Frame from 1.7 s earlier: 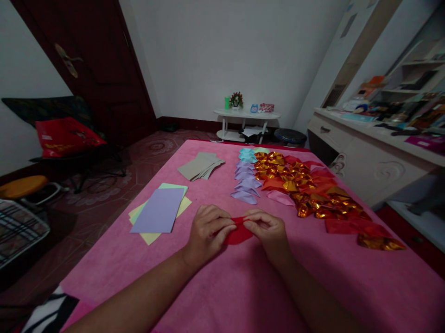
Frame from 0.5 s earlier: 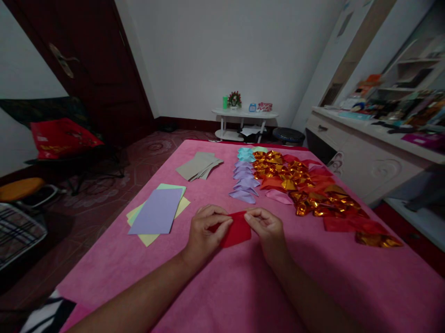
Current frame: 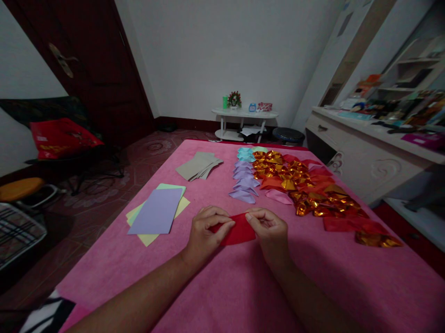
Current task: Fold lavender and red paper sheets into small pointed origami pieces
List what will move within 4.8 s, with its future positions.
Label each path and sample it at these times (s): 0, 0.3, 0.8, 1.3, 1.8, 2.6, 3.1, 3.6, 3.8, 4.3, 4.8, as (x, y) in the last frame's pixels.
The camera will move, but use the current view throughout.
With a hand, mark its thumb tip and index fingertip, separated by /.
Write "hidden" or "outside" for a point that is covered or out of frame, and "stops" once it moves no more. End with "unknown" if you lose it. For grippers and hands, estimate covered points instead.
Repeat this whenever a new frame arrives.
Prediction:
red paper sheet: (240, 228) (244, 226) (244, 224) (243, 226) (243, 226) (244, 239) (243, 240) (245, 239) (244, 233) (245, 229) (245, 234)
left hand: (232, 222)/(234, 224) (228, 219)/(231, 224) (226, 216)/(226, 225) (226, 218)/(227, 222) (223, 215)/(222, 226) (231, 227)/(236, 233) (229, 227)/(240, 224) (230, 225)/(239, 221) (230, 217)/(235, 213) (235, 215)/(233, 220) (244, 214)/(245, 217)
right hand: (248, 214)/(249, 218) (259, 208)/(259, 213) (261, 207)/(261, 210) (259, 208)/(259, 211) (259, 209)/(258, 212) (258, 221)/(257, 224) (256, 222)/(248, 220) (253, 219)/(249, 218) (255, 213)/(252, 212) (258, 210)/(255, 208) (249, 216)/(244, 219)

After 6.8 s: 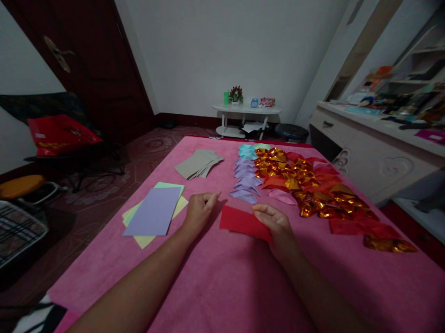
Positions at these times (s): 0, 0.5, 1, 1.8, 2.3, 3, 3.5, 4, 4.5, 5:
red paper sheet: (245, 224) (243, 213) (254, 203) (242, 200) (242, 199) (244, 203) (248, 191) (224, 196) (236, 191) (242, 213)
left hand: (219, 193)/(208, 211) (237, 208)/(235, 211) (248, 213)/(245, 221) (239, 208)/(234, 217) (226, 196)/(234, 212) (239, 211)/(230, 190) (236, 206)/(227, 187) (240, 212)/(234, 203) (227, 199)/(230, 204) (234, 208)/(227, 215)
right hand: (254, 214)/(254, 210) (254, 210)/(252, 211) (243, 217)/(246, 219) (254, 213)/(255, 207) (251, 217)/(249, 213) (259, 208)/(258, 210) (256, 212)/(255, 203) (239, 233)/(234, 202) (233, 241)/(232, 204) (268, 205)/(268, 196)

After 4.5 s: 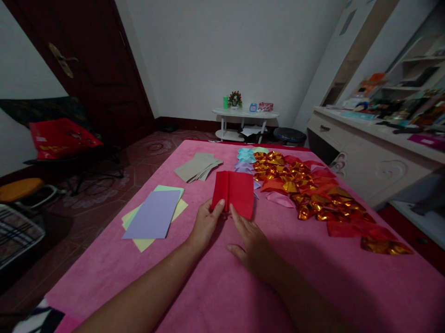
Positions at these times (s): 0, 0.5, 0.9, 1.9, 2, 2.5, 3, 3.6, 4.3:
red paper sheet: (234, 193) (241, 215) (237, 227) (234, 233) (235, 232) (235, 222) stops
left hand: (226, 201)/(228, 206) (232, 211)/(226, 218) (227, 216)/(221, 216) (212, 242)/(234, 227) (218, 244)/(234, 226) (228, 222)/(222, 234) (224, 224)/(216, 230) (226, 222)/(217, 226) (224, 225)/(216, 217)
right hand: (231, 244)/(231, 206) (266, 207)/(266, 199) (253, 214)/(256, 208) (259, 246)/(243, 233) (252, 245)/(245, 239) (252, 228)/(252, 233) (251, 227)/(254, 236) (251, 230)/(254, 236) (252, 230)/(251, 225)

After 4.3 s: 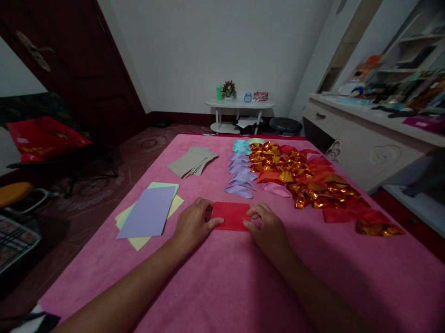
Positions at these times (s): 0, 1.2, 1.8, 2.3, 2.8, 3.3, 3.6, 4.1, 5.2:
red paper sheet: (231, 216) (228, 210) (232, 207) (231, 208) (232, 211) (233, 210) (229, 207) stops
left hand: (221, 219)/(212, 211) (223, 208)/(218, 212) (218, 206)/(213, 204) (226, 218)/(225, 204) (229, 222)/(224, 216) (234, 227)/(235, 225) (226, 213)/(226, 224) (227, 215)/(228, 218) (218, 207)/(219, 221)
right hand: (249, 221)/(248, 217) (242, 211)/(243, 206) (248, 207)/(255, 210) (243, 212)/(245, 202) (245, 212)/(247, 214) (242, 215)/(240, 216) (242, 212)/(237, 219) (245, 210)/(254, 222) (244, 213)/(249, 223)

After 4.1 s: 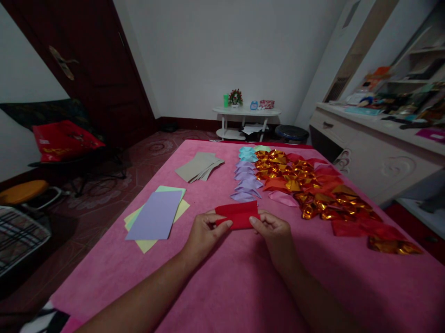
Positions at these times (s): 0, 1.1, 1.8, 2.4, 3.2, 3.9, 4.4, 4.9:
left hand: (233, 222)/(235, 225) (224, 214)/(225, 228) (225, 215)/(226, 225) (227, 217)/(225, 226) (227, 219)/(218, 226) (219, 220)/(224, 223) (220, 222)/(229, 221) (224, 223)/(229, 220)
right hand: (252, 218)/(261, 231) (251, 221)/(256, 232) (250, 221)/(255, 229) (253, 220)/(256, 228) (251, 222)/(257, 229) (252, 221)/(259, 229) (250, 225)/(258, 231) (251, 227)/(257, 231)

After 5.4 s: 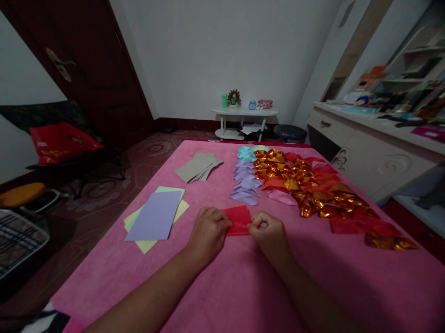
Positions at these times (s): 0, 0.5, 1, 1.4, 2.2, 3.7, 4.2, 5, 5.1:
red paper sheet: (235, 221) (235, 220) (237, 222) (238, 222) (237, 222) (236, 224) (234, 216) (226, 240) (226, 240)
left hand: (229, 225)/(235, 228) (239, 227)/(240, 228) (242, 231)/(241, 229) (239, 228)/(241, 226) (238, 232)/(239, 233) (231, 237)/(231, 233) (221, 217)/(222, 218) (219, 258)/(226, 254) (218, 259)/(225, 255)
right hand: (250, 225)/(256, 229) (250, 223)/(256, 230) (259, 227)/(260, 233) (257, 231)/(254, 237) (258, 226)/(257, 231) (259, 240)/(250, 222) (248, 221)/(245, 216) (246, 261)/(233, 264) (254, 256)/(239, 256)

